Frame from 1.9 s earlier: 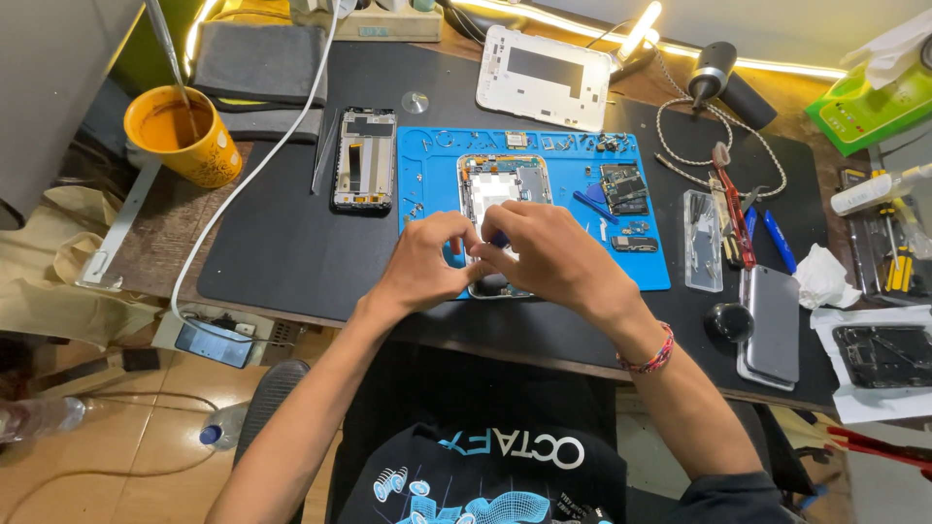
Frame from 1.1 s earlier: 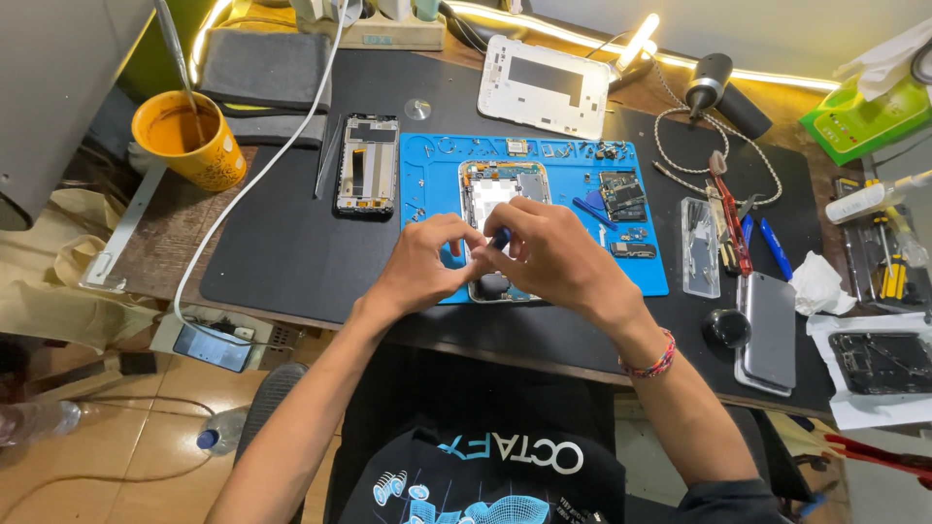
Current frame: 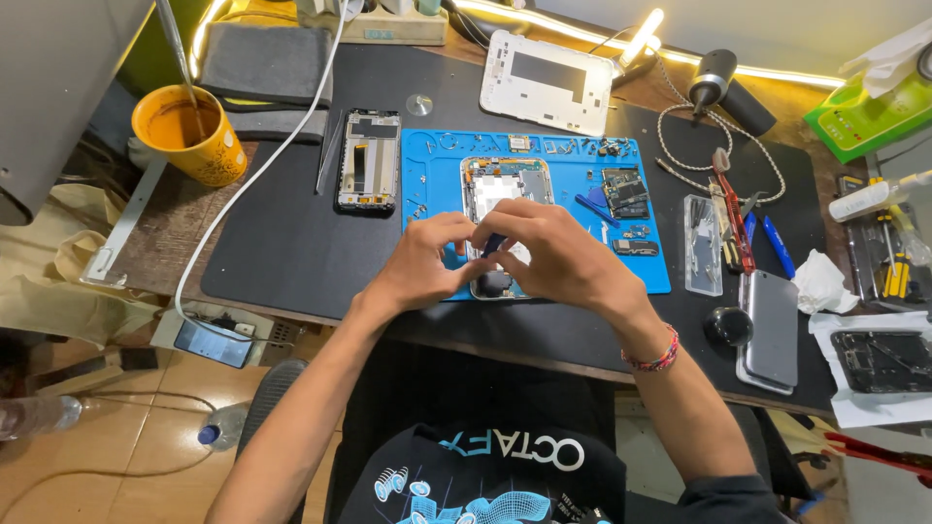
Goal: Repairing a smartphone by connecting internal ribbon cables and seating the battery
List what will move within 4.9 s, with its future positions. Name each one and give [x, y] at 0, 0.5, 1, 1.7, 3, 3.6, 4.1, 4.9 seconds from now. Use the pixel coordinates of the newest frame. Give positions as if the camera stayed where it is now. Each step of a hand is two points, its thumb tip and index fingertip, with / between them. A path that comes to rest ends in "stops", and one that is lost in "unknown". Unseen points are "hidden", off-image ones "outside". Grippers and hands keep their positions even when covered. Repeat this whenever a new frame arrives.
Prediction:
small blue-handled screwdriver: [494, 243] [494, 238] [495, 238] [491, 243] [517, 232] [654, 203] [699, 203] [627, 214]
left hand: [497, 264]/[480, 255] [495, 260]/[478, 255] [495, 259]/[473, 253] [492, 266]/[472, 256] [490, 267]/[488, 253] [581, 234]/[568, 229] [572, 198]/[586, 192] [512, 189]/[524, 178]
right hand: [492, 256]/[482, 247] [478, 261]/[480, 245] [482, 255]/[479, 242] [477, 262]/[476, 240] [511, 235]/[506, 222] [643, 201]/[656, 186] [686, 197]/[693, 190] [619, 211]/[629, 201]

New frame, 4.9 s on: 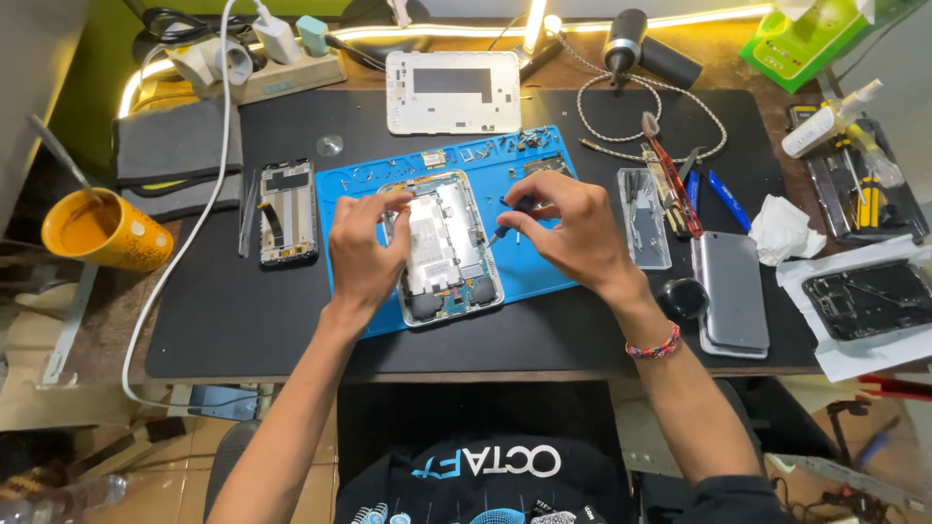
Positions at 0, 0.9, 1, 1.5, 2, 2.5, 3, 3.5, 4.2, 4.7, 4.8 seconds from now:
small blue-handled screwdriver: [511, 217] [468, 251] [463, 252] [465, 261] [461, 262] hidden hidden hidden [441, 276] [441, 272] [440, 267]
left hand: [406, 213]/[411, 201] [373, 267]/[380, 262] stops
right hand: [504, 215]/[508, 204] [445, 256]/[453, 245] [450, 262]/[450, 251] [449, 269]/[457, 264] [454, 264]/[464, 264] [446, 260]/[458, 265] [446, 262]/[460, 267] [451, 286]/[450, 289] [439, 289]/[432, 279] [441, 295]/[431, 262] [435, 279]/[434, 252]

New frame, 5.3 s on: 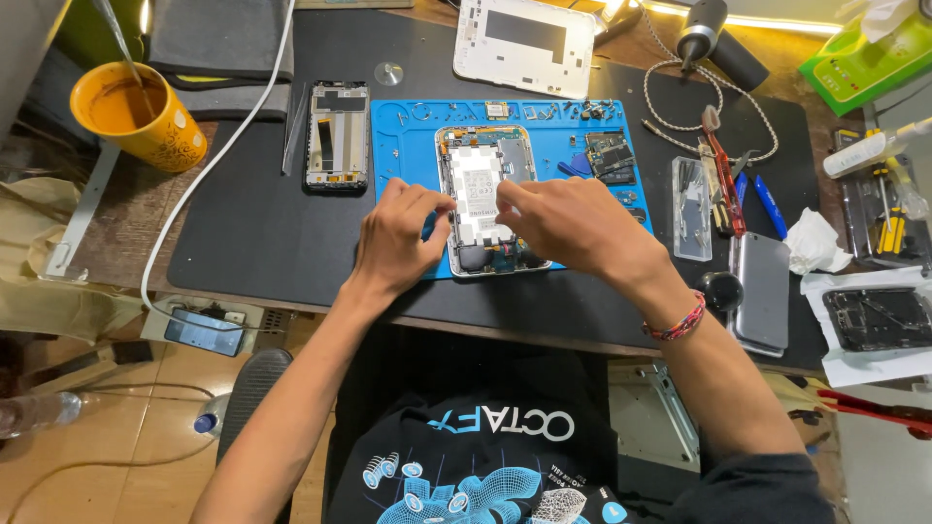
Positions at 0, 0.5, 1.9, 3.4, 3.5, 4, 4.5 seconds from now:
small blue-handled screwdriver: [520, 221] [523, 223] [529, 220] [539, 224] [536, 224] [527, 227] [518, 230]
right hand: [520, 217]/[510, 207] [530, 236]/[508, 201] [524, 221]/[516, 210] [537, 236]/[526, 215] [534, 235]/[521, 214] [517, 226]/[510, 223] [523, 234]/[507, 227]

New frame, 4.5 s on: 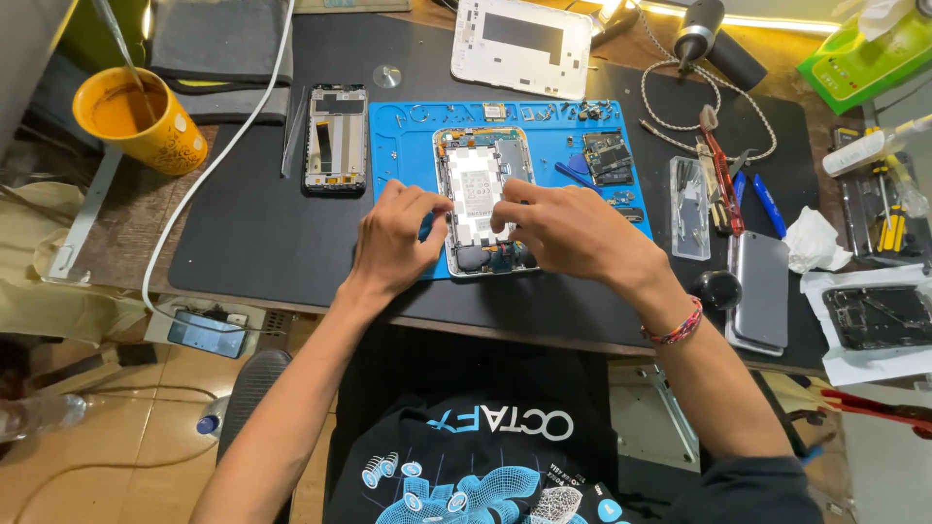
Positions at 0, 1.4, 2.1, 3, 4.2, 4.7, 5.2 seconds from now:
small blue-handled screwdriver: [514, 230] [520, 226] [529, 220] [530, 222] [526, 227] [533, 219] [536, 220]
right hand: [519, 234]/[503, 227] [520, 239]/[497, 209] [518, 226]/[510, 204] [520, 225]/[513, 208] [523, 238]/[497, 228] [530, 229]/[520, 221] [531, 233]/[532, 227]

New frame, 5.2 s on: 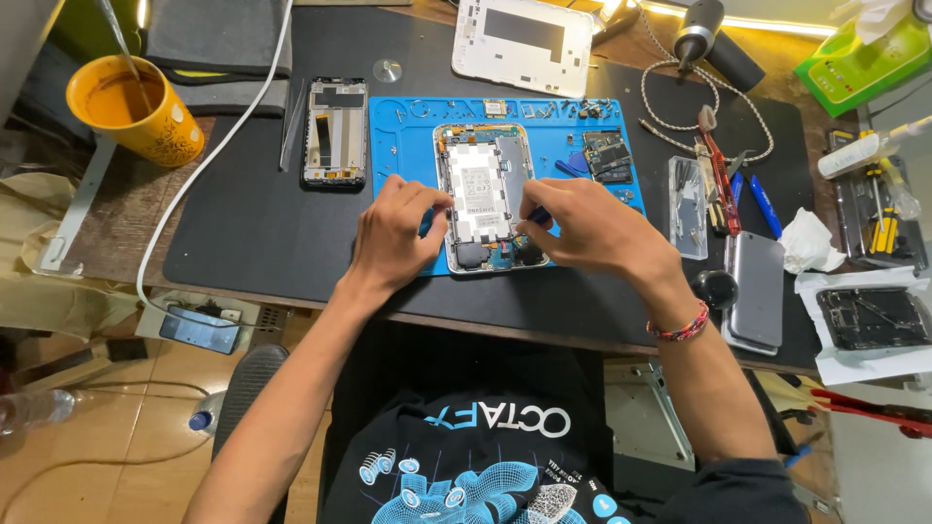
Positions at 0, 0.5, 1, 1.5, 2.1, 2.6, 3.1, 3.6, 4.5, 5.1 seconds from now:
small blue-handled screwdriver: [537, 217] [538, 216] [538, 216] [531, 221] [532, 215] [522, 221] [515, 222] [515, 217] [525, 215] [526, 216]
right hand: [532, 230]/[533, 224] [530, 227]/[536, 224] [531, 226]/[536, 225] [525, 231]/[528, 229] [527, 226]/[525, 224] [511, 224]/[505, 218] [513, 231]/[499, 220] [512, 226]/[505, 209] [514, 221]/[508, 200] [515, 225]/[513, 201]

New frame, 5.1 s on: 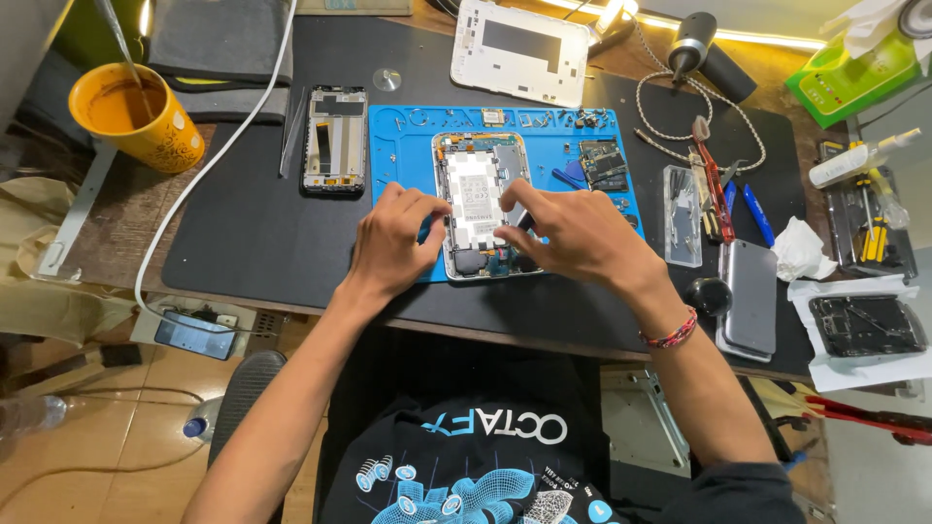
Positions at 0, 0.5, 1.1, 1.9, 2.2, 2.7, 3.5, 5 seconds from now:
small blue-handled screwdriver: [524, 223] [530, 225] [526, 223] [530, 219] [532, 216] [559, 197] [623, 165] [552, 201]
left hand: [435, 216]/[444, 215] [436, 215]/[446, 214] [434, 216]/[445, 215] [434, 215]/[446, 214] [436, 216]/[448, 215] [521, 224]/[520, 222] [543, 171]/[554, 161] [486, 203]/[501, 203]
right hand: [513, 232]/[511, 208] [524, 233]/[517, 213] [514, 232]/[512, 212] [525, 228]/[512, 200] [529, 227]/[520, 197] [547, 204]/[548, 178] [619, 169]/[622, 157] [543, 206]/[544, 200]

